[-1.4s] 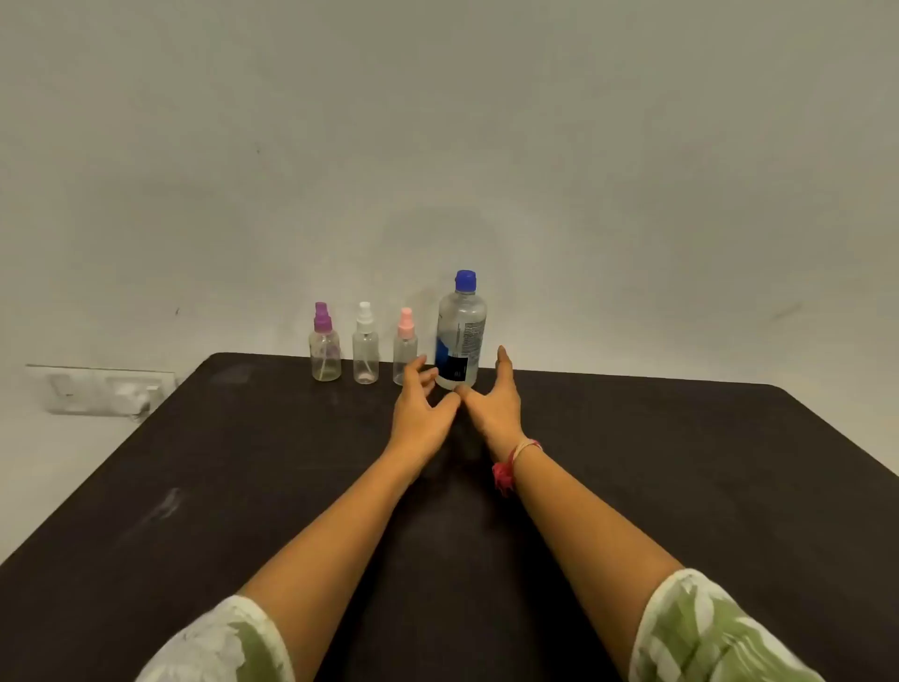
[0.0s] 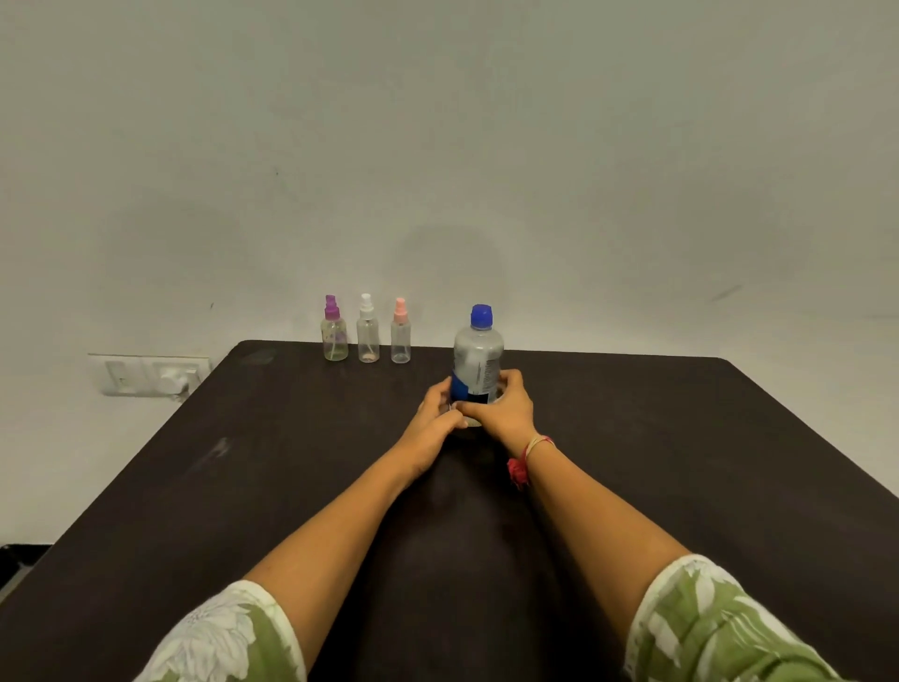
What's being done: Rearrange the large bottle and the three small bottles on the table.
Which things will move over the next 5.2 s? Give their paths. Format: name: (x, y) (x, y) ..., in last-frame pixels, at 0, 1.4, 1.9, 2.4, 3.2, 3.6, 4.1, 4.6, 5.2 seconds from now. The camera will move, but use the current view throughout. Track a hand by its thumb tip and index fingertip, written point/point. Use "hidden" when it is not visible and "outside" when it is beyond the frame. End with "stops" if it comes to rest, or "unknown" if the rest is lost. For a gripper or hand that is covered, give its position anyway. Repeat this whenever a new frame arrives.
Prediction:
large clear bottle with blue label: (476, 373) (599, 479) stops
blue bottle cap: (482, 316) (623, 408) (626, 414) stops
small clear bottle for pink nozzle: (400, 340) (400, 340) (400, 340) (400, 340) (402, 341) (404, 378) (423, 455) (455, 471) (499, 492)
pink spray nozzle cap: (400, 308) (400, 308) (400, 308) (400, 308) (402, 312) (404, 346) (424, 419) (495, 451) (505, 452)
left hand: (459, 428)/(453, 384) (547, 525)/(557, 475) (430, 478)/(415, 443) (392, 405)/(380, 379) (385, 374)/(377, 345) (406, 381)/(382, 362) (437, 470)/(417, 445) (470, 498)/(475, 489) (422, 477)/(414, 438)
right hand: (456, 405)/(491, 377) (572, 530)/(621, 477) (434, 521)/(462, 480) (403, 407)/(420, 381) (393, 354)/(411, 338) (399, 387)/(411, 376) (415, 475)/(433, 457) (449, 533)/(452, 464) (392, 520)/(400, 472)

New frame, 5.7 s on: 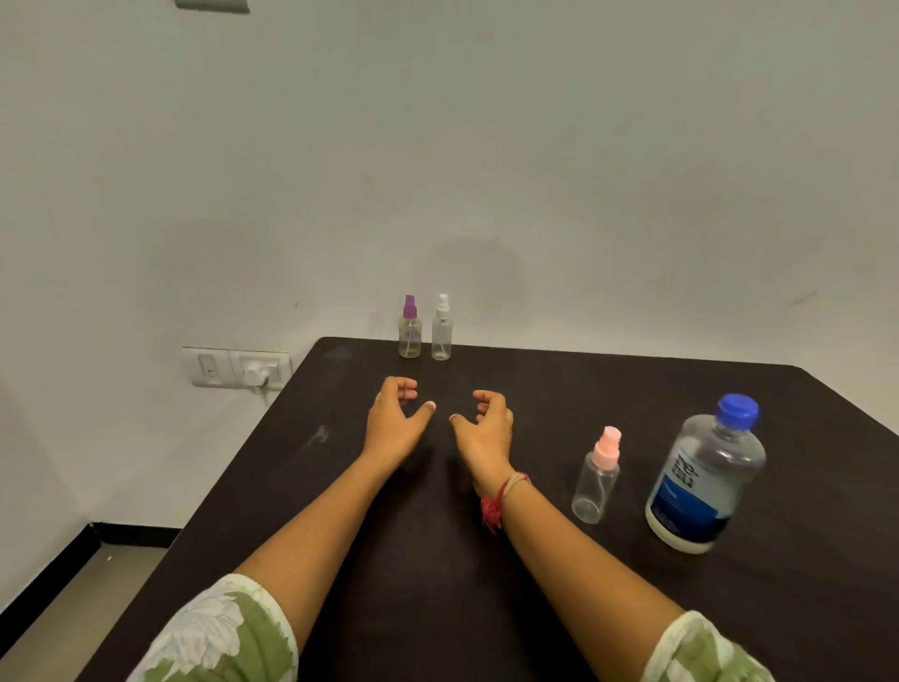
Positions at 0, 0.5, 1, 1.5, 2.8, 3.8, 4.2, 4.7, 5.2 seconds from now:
small spray bottle with white nozzle: (441, 330) (441, 330) (445, 331) (438, 387) (546, 474) stops
small spray bottle with purple nozzle: (410, 330) (410, 330) (410, 330) (410, 330) (410, 330) (410, 330) (408, 328) (391, 356) (402, 433)
left hand: (431, 402)/(415, 386) (421, 361)/(412, 344) (424, 360)/(413, 346) (454, 406)/(437, 386) (539, 500)/(512, 431) (393, 347)/(377, 339) (390, 345)/(378, 331) (407, 366)/(383, 357) (426, 451)/(395, 436)
right hand: (454, 414)/(472, 392) (437, 354)/(468, 336) (434, 349)/(450, 338) (431, 408)/(449, 403) (481, 541)/(494, 502) (406, 351)/(440, 346) (394, 340)/(418, 334) (391, 370)/(403, 369) (396, 462)/(417, 450)

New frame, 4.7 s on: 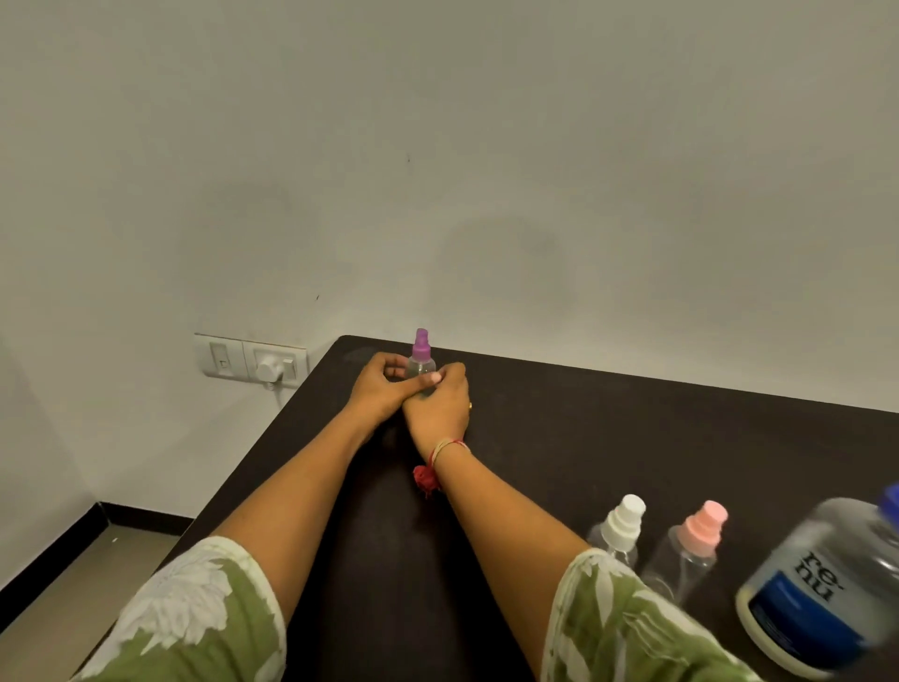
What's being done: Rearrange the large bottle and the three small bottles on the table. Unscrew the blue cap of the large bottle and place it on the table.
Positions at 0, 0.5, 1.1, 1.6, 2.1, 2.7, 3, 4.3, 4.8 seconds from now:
large clear bottle with blue label: (822, 591) (822, 591) (822, 591) (822, 591) (812, 569) (813, 662) (837, 681) outside outside
blue bottle cap: (891, 505) (891, 505) (891, 505) (891, 505) (885, 491) outside outside outside outside
small spray bottle with purple nozzle: (420, 366) (429, 468) (513, 560) (512, 543) (505, 536) (570, 629) stops
left hand: (438, 378)/(411, 365) (457, 493)/(420, 468) (524, 577)/(509, 534) (541, 583)/(481, 493) (538, 588)/(491, 500) outside outside/(816, 653) outside/(783, 629) outside/(779, 628)
right hand: (419, 382)/(433, 382) (420, 504)/(446, 491) outside/(572, 585) outside (775, 619)/(866, 558) outside/(845, 655) outside/(860, 669) outside (879, 649)/outside

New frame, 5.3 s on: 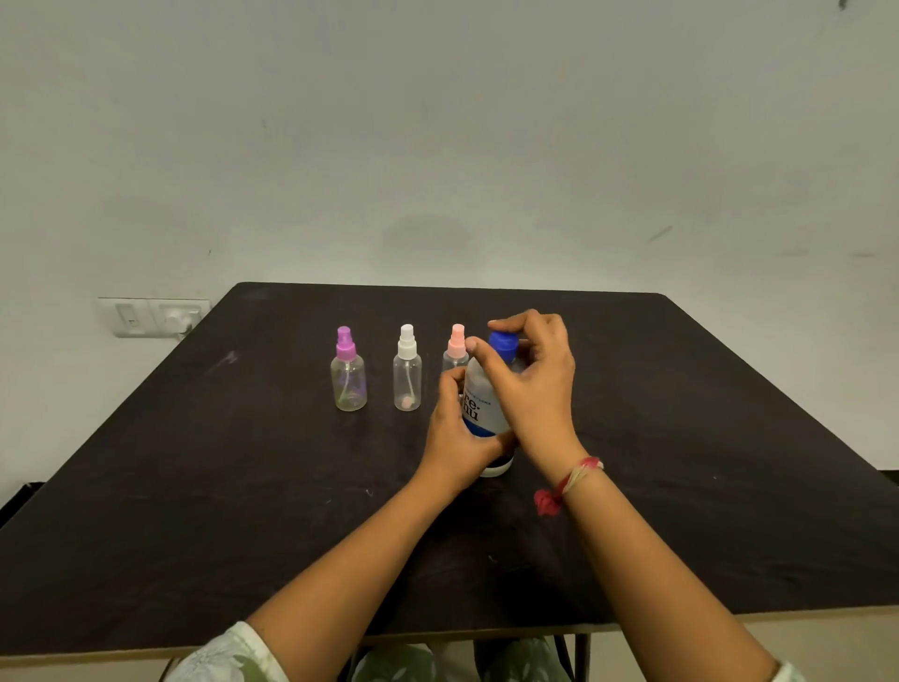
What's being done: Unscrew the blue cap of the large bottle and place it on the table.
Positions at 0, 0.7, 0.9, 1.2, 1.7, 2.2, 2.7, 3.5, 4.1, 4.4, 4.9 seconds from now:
right hand: (471, 339)/(490, 332) (488, 342)/(502, 312) (480, 340)/(490, 329) (486, 342)/(498, 317) (479, 339)/(495, 331) (477, 346)/(481, 333) (472, 344)/(500, 328) (467, 348)/(498, 327) (481, 347)/(487, 340) (467, 346)/(495, 324) (473, 349)/(496, 338)

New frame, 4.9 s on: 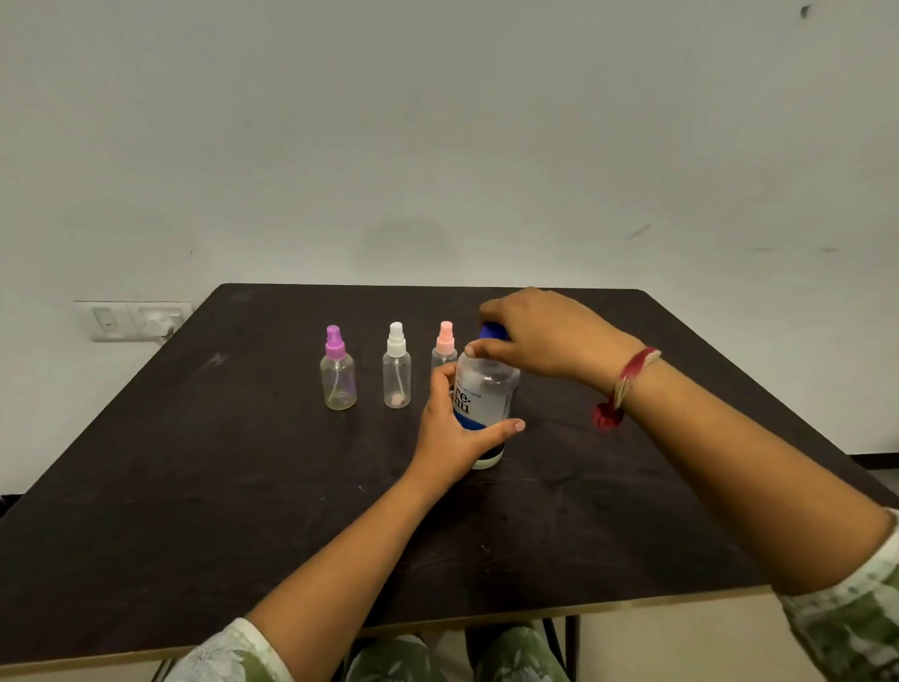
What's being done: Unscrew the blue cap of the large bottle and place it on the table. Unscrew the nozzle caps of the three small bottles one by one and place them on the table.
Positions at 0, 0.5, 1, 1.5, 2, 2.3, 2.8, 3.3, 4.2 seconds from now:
large clear bottle with blue label: (485, 402) (481, 401) (502, 397) (561, 362) (581, 350) stops
blue bottle cap: (493, 333) (539, 346) (595, 388) (614, 399) (616, 408) stops
small clear bottle for pink nozzle: (444, 366) (444, 366) (444, 366) (444, 366) (444, 366) (444, 366) (444, 366) (444, 366) (453, 388)
pink spray nozzle cap: (445, 336) (445, 336) (445, 336) (445, 336) (445, 336) (445, 336) (445, 336) (445, 336) (455, 356)
left hand: (523, 422)/(472, 367) (520, 423)/(468, 367) (538, 418)/(482, 364) (587, 381)/(539, 337) (606, 365)/(560, 325) (596, 382)/(556, 341) (546, 399)/(527, 361) (456, 387)/(444, 375) (455, 400)/(447, 371)
right hand: (463, 343)/(484, 333) (522, 359)/(547, 340) (583, 391)/(603, 366) (603, 405)/(625, 380) (603, 410)/(628, 384) (601, 409)/(628, 380) (616, 378)/(640, 349) (441, 360)/(467, 330) (434, 384)/(452, 361)

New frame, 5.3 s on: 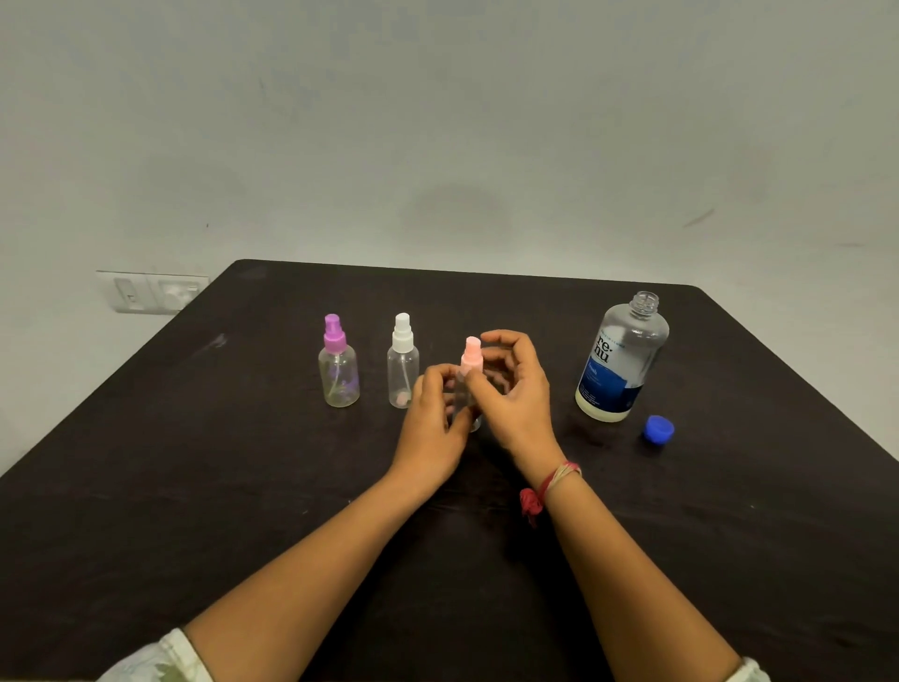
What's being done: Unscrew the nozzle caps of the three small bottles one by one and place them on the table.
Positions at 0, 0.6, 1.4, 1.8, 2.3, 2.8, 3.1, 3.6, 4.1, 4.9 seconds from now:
pink spray nozzle cap: (472, 356) (476, 357) (478, 356) (481, 356) (478, 356) (479, 356) (480, 355) (478, 358) (507, 331) (555, 365)
left hand: (466, 403)/(463, 372) (463, 405)/(465, 373) (467, 405)/(467, 373) (469, 407)/(467, 373) (470, 407)/(468, 374) (468, 408)/(469, 375) (468, 409)/(469, 375) (467, 407)/(468, 376) (482, 407)/(471, 375) (493, 414)/(472, 377)
right hand: (464, 365)/(479, 341) (457, 373)/(474, 323) (466, 367)/(489, 321) (466, 367)/(486, 319) (470, 365)/(486, 316) (468, 366)/(488, 315) (468, 369)/(490, 319) (468, 374)/(478, 323) (496, 336)/(519, 303) (541, 365)/(551, 362)

